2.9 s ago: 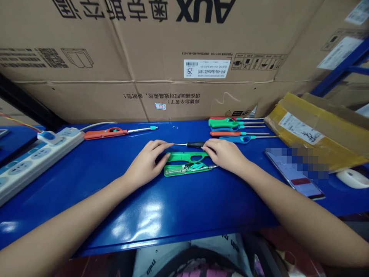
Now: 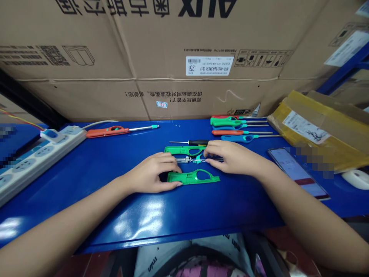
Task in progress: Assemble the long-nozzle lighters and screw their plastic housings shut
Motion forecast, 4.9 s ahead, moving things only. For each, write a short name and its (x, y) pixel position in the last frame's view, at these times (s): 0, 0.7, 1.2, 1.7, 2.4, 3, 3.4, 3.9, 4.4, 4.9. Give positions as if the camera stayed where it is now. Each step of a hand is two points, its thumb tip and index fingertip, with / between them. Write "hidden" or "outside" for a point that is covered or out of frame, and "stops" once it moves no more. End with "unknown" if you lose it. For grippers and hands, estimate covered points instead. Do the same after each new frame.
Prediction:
metal lighter nozzle with teal tip and wires: (219, 160) hidden hidden hidden hidden (233, 160) (232, 163) (232, 163) (226, 156) (238, 153)
clear lighter fuel tank: (180, 160) (174, 166) (174, 169) (175, 167) (172, 166) (177, 171) (177, 171) (177, 171) (177, 171) (183, 167)
small teal lighter trigger: (198, 159) (197, 161) (198, 159) (201, 154) hidden hidden hidden hidden hidden (202, 153)
small black piezo igniter: (190, 159) (188, 162) (188, 162) (188, 162) (185, 161) (182, 159) (184, 159) (184, 160) (182, 157) (191, 154)
left hand: (180, 184)/(182, 177) (179, 169)/(179, 167) (179, 172)/(179, 168) (179, 169)/(181, 166) (181, 169)/(185, 163) (182, 160)/(186, 157) (186, 165)/(186, 158) (186, 166)/(187, 158) (185, 162)/(185, 154) (181, 168)/(183, 163)
right hand: (208, 161)/(207, 160) (202, 159)/(197, 159) (199, 161)/(198, 158) (203, 161)/(207, 163) (197, 162)/(202, 164) (191, 165)/(192, 167) (189, 170)/(189, 170) (190, 171)/(190, 172) (190, 172)/(194, 173) (204, 162)/(207, 166)

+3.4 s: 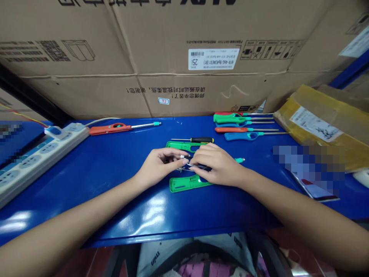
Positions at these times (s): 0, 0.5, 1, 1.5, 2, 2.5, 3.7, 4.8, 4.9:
green lighter housing half (inner side up): (194, 182) (194, 182) (194, 182) (194, 182) (194, 182) (196, 173) (188, 172) (191, 169) (190, 170)
metal lighter nozzle with teal tip and wires: (236, 161) (236, 161) (229, 154) (243, 150) (237, 153) (237, 153) (237, 153) (217, 160) (218, 160)
clear lighter fuel tank: (179, 169) (179, 169) (179, 169) (185, 165) (186, 170) (189, 162) (182, 171) stops
left hand: (188, 162)/(188, 155) (188, 164)/(189, 156) (187, 160)/(187, 151) (183, 166)/(185, 160) (185, 175)/(184, 172) (186, 184)/(182, 168) (192, 180)/(186, 169) (185, 169)/(190, 166) (185, 170)/(190, 166)
right hand: (191, 168)/(191, 168) (192, 168)/(192, 170) (193, 170)/(196, 171) (206, 159)/(209, 164) (196, 172)/(194, 167) (194, 163)/(195, 163) (190, 174)/(189, 172) (205, 164)/(206, 161) (209, 161)/(205, 158)

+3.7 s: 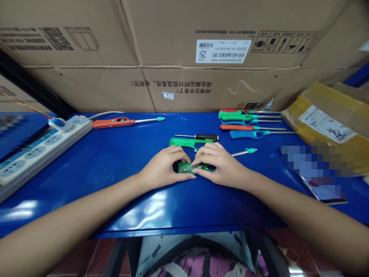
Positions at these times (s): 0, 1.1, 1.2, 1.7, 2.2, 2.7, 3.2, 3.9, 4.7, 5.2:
metal lighter nozzle with teal tip and wires: (241, 153) (223, 158) (223, 158) (226, 157) (227, 163) (227, 165) (231, 162) hidden hidden (251, 163)
left hand: (195, 177)/(190, 166) (189, 166)/(194, 162) (189, 166)/(194, 163) (181, 163)/(187, 160) (182, 163)/(186, 161) (182, 163)/(187, 161) (181, 163)/(186, 161) (191, 169)/(195, 167) (190, 171)/(194, 170) (187, 166)/(193, 162)
right hand: (194, 171)/(193, 169) (210, 161)/(210, 158) (213, 159)/(210, 155) (225, 158)/(223, 159) (229, 164)/(226, 168) (229, 165)/(227, 170) (227, 165)/(225, 167) (208, 165)/(208, 169) (209, 165)/(205, 163) (201, 155)/(198, 154)

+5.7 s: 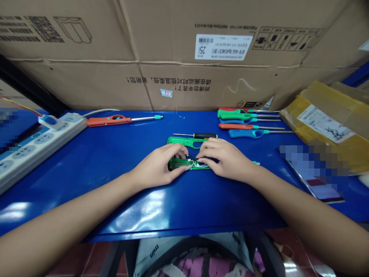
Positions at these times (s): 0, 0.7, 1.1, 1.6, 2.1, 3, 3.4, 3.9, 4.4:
metal lighter nozzle with teal tip and wires: (254, 162) (247, 157) (249, 154) (249, 155) (248, 154) hidden hidden hidden hidden
left hand: (189, 168)/(188, 156) (189, 169)/(196, 164) (189, 169)/(196, 165) (189, 169)/(196, 164) (186, 168)/(199, 164) (182, 169)/(201, 166) (183, 171)/(202, 167) (184, 175)/(203, 170) (180, 173)/(205, 170)
right hand: (199, 159)/(198, 161) (200, 158)/(203, 161) (202, 155)/(204, 159) (206, 163)/(205, 166) (203, 163)/(204, 164) (206, 164)/(205, 166) (208, 166)/(206, 168) (210, 168)/(210, 169) (214, 169)/(215, 167)

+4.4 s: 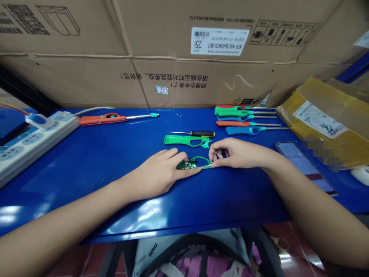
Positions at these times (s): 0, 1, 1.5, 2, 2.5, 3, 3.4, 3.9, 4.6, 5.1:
small teal lighter trigger: (205, 144) (206, 146) (203, 159) (201, 158) (194, 163) (197, 158) (204, 161) (204, 162) stops
left hand: (177, 172)/(202, 168) (185, 169)/(197, 160) (185, 169)/(194, 162) (186, 169)/(192, 160) (189, 167)/(193, 165) (192, 170)/(192, 159) (190, 172)/(192, 164) (191, 174)/(194, 165) (193, 176)/(198, 166) (193, 177)/(197, 167)
right hand: (211, 166)/(213, 164) (206, 149)/(210, 143) (203, 166)/(202, 160) (202, 164)/(202, 158) (192, 161)/(191, 164) (200, 163)/(195, 158) (208, 164)/(204, 162) (208, 166)/(205, 165) (210, 168)/(210, 169) (208, 167)/(212, 169)

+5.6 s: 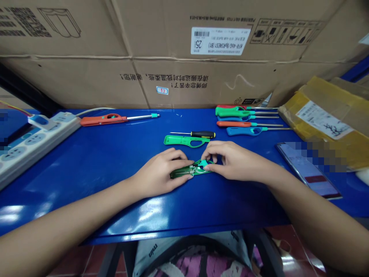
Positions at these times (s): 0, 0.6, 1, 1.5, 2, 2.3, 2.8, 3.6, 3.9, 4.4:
green lighter housing half (inner side up): (191, 169) (187, 162) (186, 162) (184, 159) stops
metal lighter nozzle with teal tip and wires: hidden (240, 146) (240, 144) hidden hidden hidden (232, 144) (237, 142) stops
clear lighter fuel tank: (180, 172) (177, 167) (176, 165) (174, 161) (173, 162) hidden hidden hidden hidden hidden
small teal lighter trigger: (203, 163) (197, 160) (198, 161) (197, 154) (195, 156) stops
left hand: (191, 176)/(196, 165) (186, 168)/(192, 158) (188, 169)/(191, 158) (191, 167)/(191, 154) (191, 170)/(193, 153) (193, 159)/(191, 154) stops
right hand: (207, 167)/(203, 164) (203, 161)/(203, 161) (204, 161)/(205, 164) (204, 155)/(205, 156) (203, 158)/(201, 159) (199, 159)/(199, 158) (195, 163)/(193, 163) (196, 163)/(197, 163) stops

